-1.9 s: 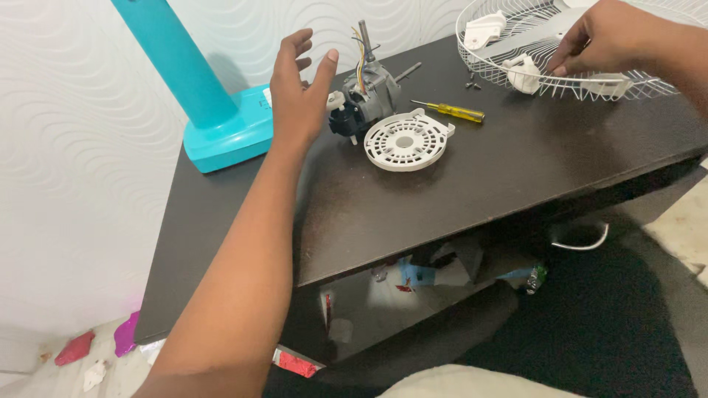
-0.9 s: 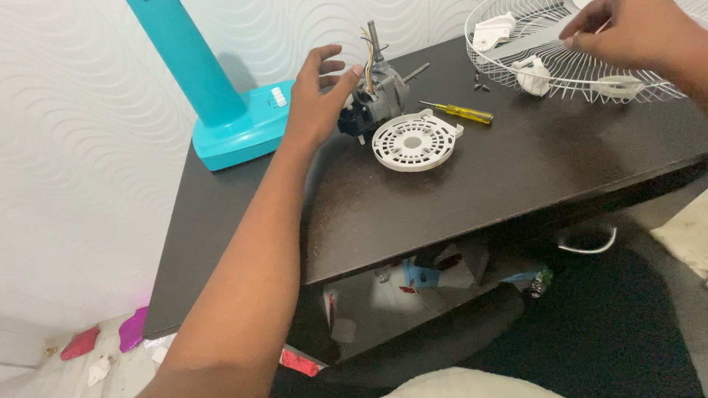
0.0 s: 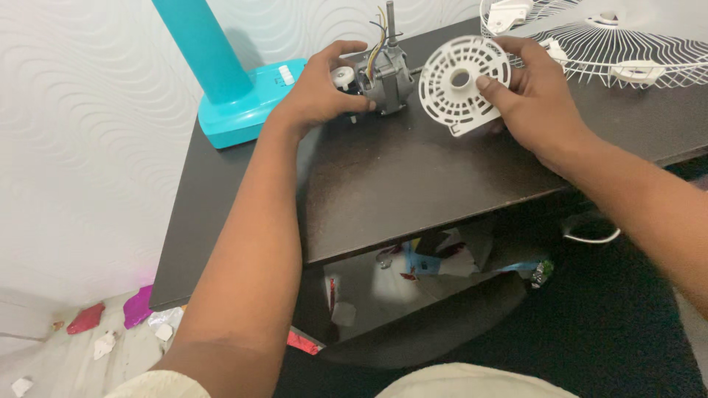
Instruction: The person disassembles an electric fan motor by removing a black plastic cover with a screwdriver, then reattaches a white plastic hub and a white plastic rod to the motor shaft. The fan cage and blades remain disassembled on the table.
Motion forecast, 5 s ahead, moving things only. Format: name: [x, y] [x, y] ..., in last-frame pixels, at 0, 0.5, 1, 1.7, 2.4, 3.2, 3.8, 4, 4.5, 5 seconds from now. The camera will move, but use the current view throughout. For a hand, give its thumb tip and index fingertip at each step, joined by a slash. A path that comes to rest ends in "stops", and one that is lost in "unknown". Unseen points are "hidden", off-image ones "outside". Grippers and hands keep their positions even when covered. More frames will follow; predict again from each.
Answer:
grey and black fan motor: [374, 81] [380, 68] [384, 68] [380, 86] [390, 84] [393, 71] [410, 65] [412, 64] [390, 66] [374, 58]
white round slotted motor cover: [465, 83] [443, 111] [440, 124] [447, 126] [456, 138] stops
left hand: [368, 113]/[366, 49] [404, 92]/[364, 57] [408, 92]/[372, 44] [378, 38]/[350, 33] [382, 55]/[381, 43] [387, 70]/[373, 42] [362, 69]/[379, 40] [373, 66]/[382, 42] [379, 55]/[376, 35] [346, 35]/[378, 44]
right hand: [484, 82]/[494, 50] [468, 104]/[460, 81] [445, 127]/[449, 103] [448, 119]/[460, 103] [400, 131]/[408, 52] [395, 102]/[413, 45] [421, 94]/[430, 52] [422, 90]/[433, 58] [392, 90]/[409, 17] [381, 75]/[396, 23]

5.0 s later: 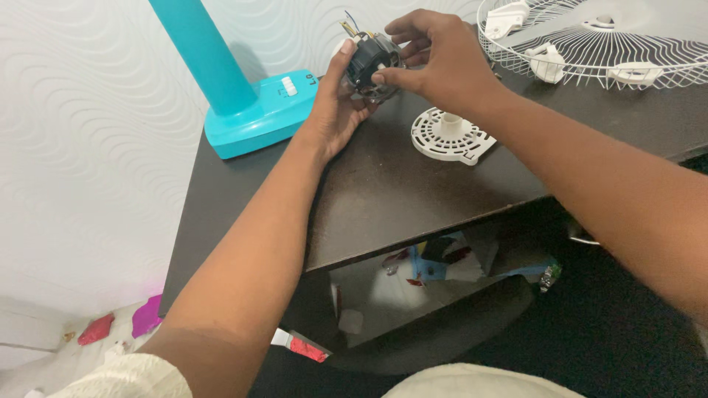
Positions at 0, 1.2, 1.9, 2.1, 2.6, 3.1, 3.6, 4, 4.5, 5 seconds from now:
grey and black fan motor: [372, 66] [376, 85] [372, 93] [370, 95] [369, 89] [378, 82] [371, 76] [362, 62] [351, 59] [350, 57]
white plastic hub: [545, 63] [545, 63] [545, 63] [545, 63] [545, 63] [545, 63] [541, 63] [538, 64] [543, 65] [472, 10]
left hand: [343, 45]/[376, 53] [384, 104]/[362, 44] [368, 85]/[359, 45] [366, 87]/[359, 49] [382, 134]/[355, 48] [392, 123]/[385, 53] [393, 99]/[374, 56] [383, 71]/[356, 41] [362, 51]/[329, 32] [353, 44]/[322, 34]
right hand: [378, 82]/[392, 33] [389, 116]/[382, 53] [385, 127]/[384, 85] [383, 129]/[384, 88] [389, 116]/[386, 81] [395, 98]/[398, 61] [436, 44]/[435, 18] [548, 57]/[553, 40] [547, 66]/[540, 48] [487, 8]/[481, 2]

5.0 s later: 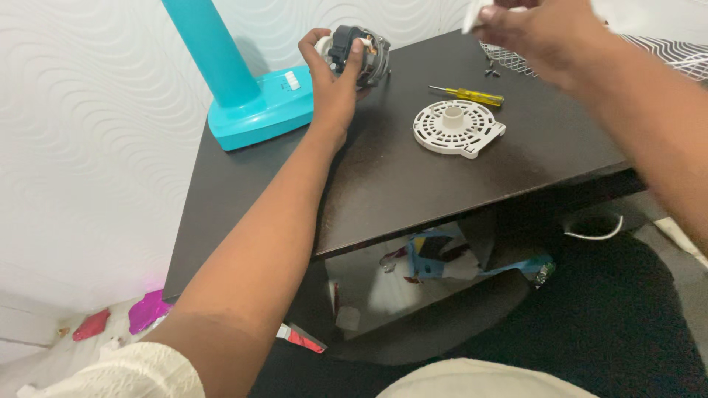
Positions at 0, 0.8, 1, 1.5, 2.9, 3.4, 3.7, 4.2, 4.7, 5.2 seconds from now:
grey and black fan motor: [356, 56] [356, 63] [358, 63] [362, 63] [369, 64] [369, 65] [364, 65] stops
white plastic hub: [476, 13] [380, 61] [382, 58] [386, 58] [389, 65] [388, 64] [385, 57] [367, 45] [368, 42] [389, 58]
left hand: [359, 44]/[328, 33] [369, 54]/[336, 41] [371, 57]/[338, 44] [374, 58]/[341, 44] [373, 69]/[347, 47] [375, 69]/[349, 49] [371, 62]/[345, 48] [360, 57]/[341, 51] [363, 54]/[338, 51] [377, 63]/[346, 48]
right hand: [490, 12]/[485, 6] [389, 69]/[389, 55] [388, 68]/[391, 54] [390, 70]/[397, 50] [394, 74]/[400, 57] [393, 52]/[394, 68] [387, 65]/[391, 46] [384, 51]/[373, 50] [381, 49]/[374, 28] [400, 42]/[402, 53]

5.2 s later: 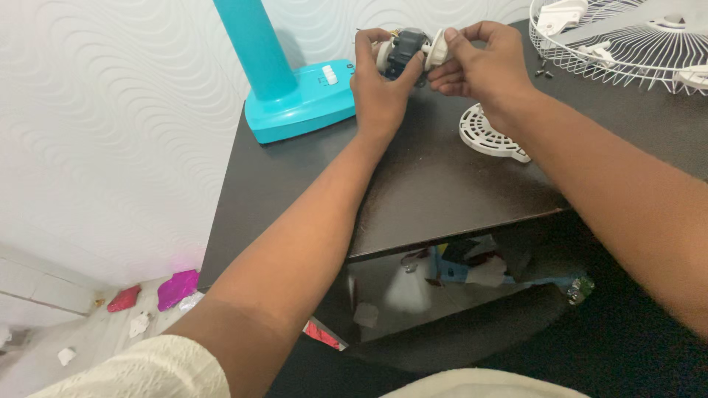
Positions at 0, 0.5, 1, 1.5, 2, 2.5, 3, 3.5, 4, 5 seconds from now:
white plastic hub: [437, 49] [433, 46] [464, 30] [674, 19] [670, 60] stops
left hand: [420, 53]/[388, 36] [415, 51]/[383, 38] [412, 45]/[378, 37] [406, 47]/[372, 40] stops
right hand: [448, 31]/[448, 43] [442, 34]/[436, 62] [457, 56]/[471, 29] [651, 31]/[667, 14] [607, 36]/[618, 17] [580, 51]/[584, 34] [578, 57]/[577, 38] [572, 53]/[579, 30] [581, 54]/[590, 38] unknown

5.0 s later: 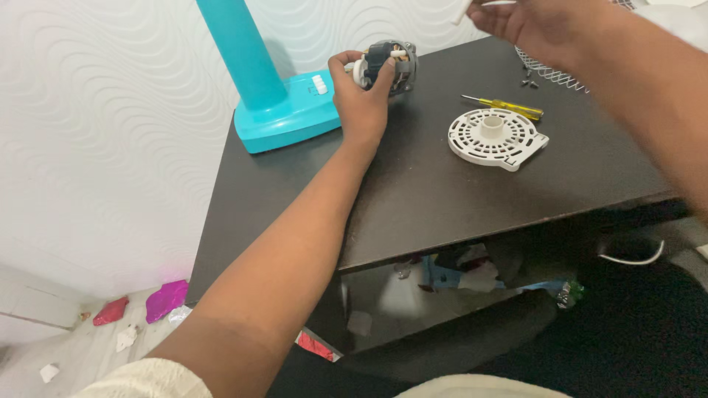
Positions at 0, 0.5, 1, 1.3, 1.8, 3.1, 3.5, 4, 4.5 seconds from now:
grey and black fan motor: [386, 65] [387, 64] [387, 66] [388, 67] [391, 66] [400, 68] stops
white plastic rod: hidden [423, 47] [416, 53] [419, 54] [421, 55] [421, 62] [422, 69] [420, 77] [423, 76]
left hand: [391, 58]/[359, 54] [392, 58]/[358, 52] [394, 61]/[361, 54] [396, 63]/[363, 55] [398, 63]/[365, 57] [410, 77]/[372, 65] [415, 91]/[379, 76] [411, 93]/[379, 86] [413, 91]/[381, 83]

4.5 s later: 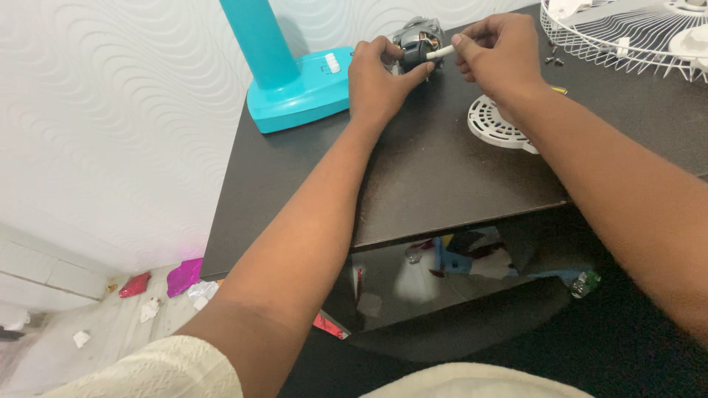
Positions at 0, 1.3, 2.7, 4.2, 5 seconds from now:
left hand: [430, 68]/[396, 60] [419, 57]/[394, 61] stops
right hand: [457, 37]/[458, 42] [453, 41]/[452, 40] [452, 58]/[452, 48] [449, 43]/[450, 45] [450, 49]/[449, 38]

